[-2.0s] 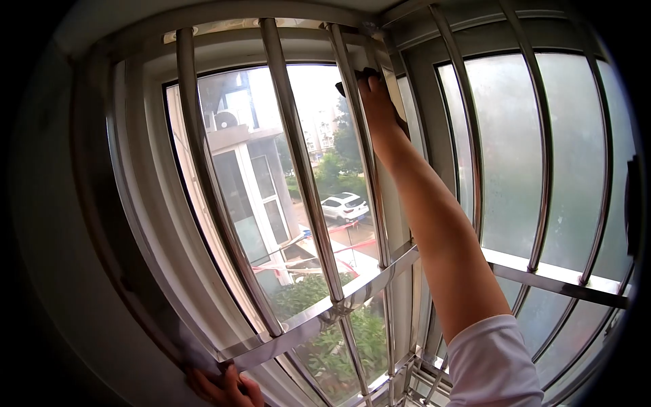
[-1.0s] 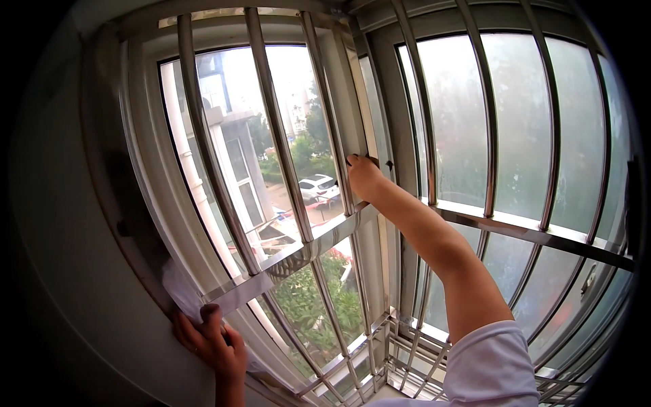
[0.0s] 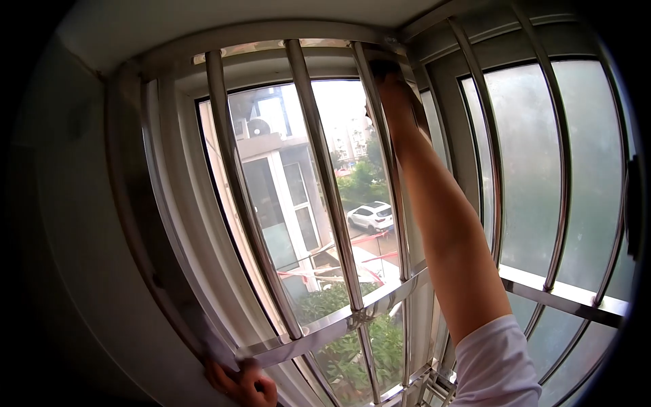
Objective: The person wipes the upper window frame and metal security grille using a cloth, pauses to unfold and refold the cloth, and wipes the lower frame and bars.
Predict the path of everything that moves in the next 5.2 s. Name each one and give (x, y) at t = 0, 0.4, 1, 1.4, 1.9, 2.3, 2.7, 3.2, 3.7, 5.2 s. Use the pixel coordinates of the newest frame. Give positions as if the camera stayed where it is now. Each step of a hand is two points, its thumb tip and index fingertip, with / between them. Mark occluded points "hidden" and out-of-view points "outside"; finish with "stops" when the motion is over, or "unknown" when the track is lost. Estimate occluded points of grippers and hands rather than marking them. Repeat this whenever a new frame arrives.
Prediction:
dark brown cloth: (384, 71) (382, 70) (335, 81) (336, 84) (376, 84) (394, 112) (338, 101) (319, 86) (261, 85) (261, 124)
right hand: (377, 90)/(379, 81) (366, 88)/(374, 77) (335, 102)/(335, 83) (339, 98)/(340, 82) (358, 90)/(372, 87) (395, 113)/(394, 99) (334, 104)/(335, 91) (305, 90)/(315, 91) (267, 104)/(265, 93) (255, 142)/(263, 124)

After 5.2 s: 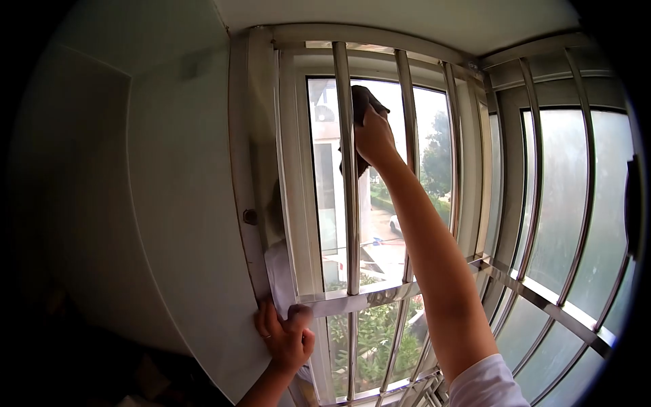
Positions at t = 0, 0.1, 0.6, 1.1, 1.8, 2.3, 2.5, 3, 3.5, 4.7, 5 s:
dark brown cloth: (362, 110) (366, 98) (324, 75) (328, 78) (329, 96) (365, 74) (326, 80) (308, 80) (320, 96) (304, 98) (303, 74)
right hand: (356, 123)/(362, 110) (357, 114)/(366, 96) (328, 93)/(334, 85) (341, 94)/(343, 84) (322, 75)/(332, 73) (363, 72)/(370, 79) (328, 83)/(335, 74) (313, 80)/(312, 66) (334, 73)/(353, 67) (310, 103)/(308, 92) (303, 84)/(306, 78)

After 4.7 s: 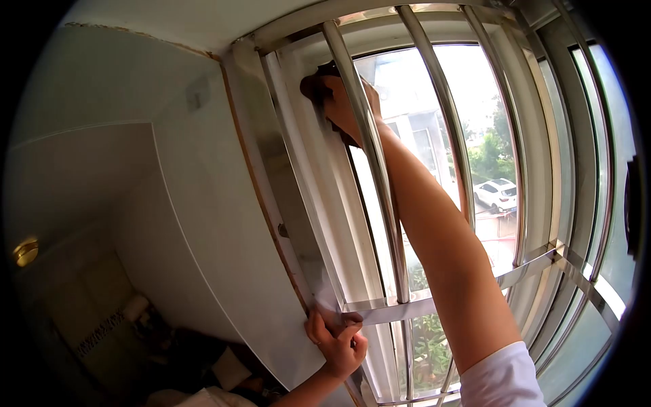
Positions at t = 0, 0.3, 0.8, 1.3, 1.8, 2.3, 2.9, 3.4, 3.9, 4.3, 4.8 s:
dark brown cloth: (321, 92) (312, 67) (312, 66) (327, 72) (320, 93) (322, 108) (366, 227) (354, 196) (385, 273) (431, 274) (374, 345)
right hand: (329, 96)/(324, 85) (315, 78)/(318, 70) (322, 78)/(321, 75) (328, 76)/(333, 66) (322, 98)/(326, 80) (322, 105)/(317, 92) (367, 223)/(361, 208) (355, 189)/(354, 173) (383, 267)/(375, 257) (439, 291)/(443, 286) (376, 346)/(383, 338)

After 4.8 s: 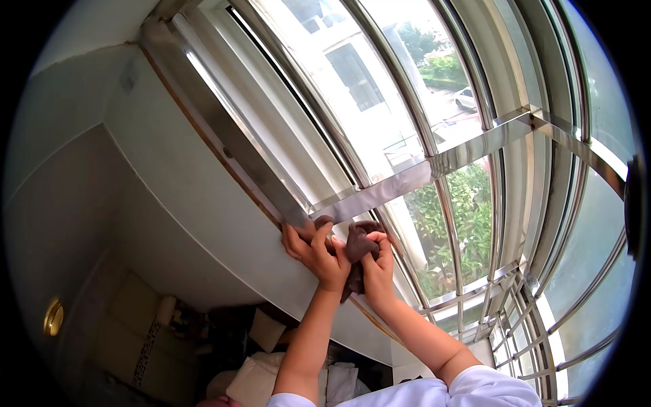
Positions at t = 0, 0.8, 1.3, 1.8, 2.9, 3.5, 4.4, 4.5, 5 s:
dark brown cloth: (358, 247) (304, 125) (349, 188) (311, 130) (366, 225) (398, 274) (401, 279) (402, 282) (400, 277)
left hand: (332, 236)/(323, 223) (328, 237)/(324, 225) (333, 237)/(324, 225) (330, 238)/(322, 224) (333, 235)/(323, 222) (333, 234)/(327, 222) (334, 235)/(328, 221) (335, 235)/(328, 221) (340, 247)/(345, 232)
right hand: (361, 248)/(366, 238) (313, 134)/(309, 122) (355, 214)/(359, 202) (318, 140)/(323, 130) (369, 236)/(368, 223) (401, 281)/(399, 273) (405, 287)/(404, 280) (407, 288)/(406, 283) (407, 291)/(409, 284)

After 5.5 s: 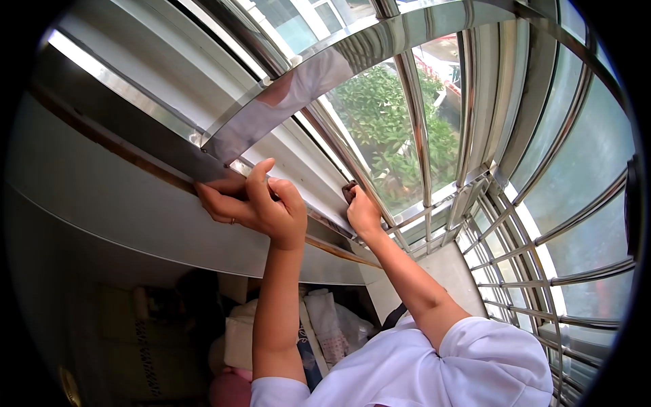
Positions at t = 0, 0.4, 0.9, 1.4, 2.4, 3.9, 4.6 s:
dark brown cloth: (349, 190) (320, 152) (349, 186) (303, 128) (323, 151) (47, 165) (158, 39)
left hand: (265, 180)/(267, 161) (268, 181)/(268, 164) (266, 181)/(269, 163) (264, 184)/(266, 166) (267, 192)/(249, 165) (74, 181)/(42, 155) (220, 41)/(217, 42)
right hand: (355, 202)/(356, 194) (331, 154)/(327, 143) (352, 188)/(353, 182) (281, 117)/(284, 110) (322, 158)/(316, 150) (465, 67)/(460, 38) outside

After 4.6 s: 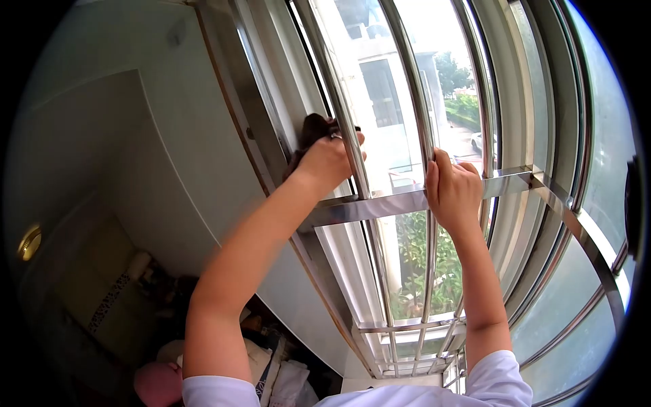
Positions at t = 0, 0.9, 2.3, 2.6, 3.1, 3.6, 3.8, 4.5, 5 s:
dark brown cloth: (314, 132) (269, 23) (283, 32) (280, 61) (359, 4) outside outside outside outside
left hand: (345, 156)/(344, 158) (309, 31)/(305, 31) (316, 39)/(318, 40) (300, 85)/(308, 74) (359, 14)/outside outside outside outside outside
right hand: (433, 161)/(435, 153) (426, 176)/(434, 148) stops

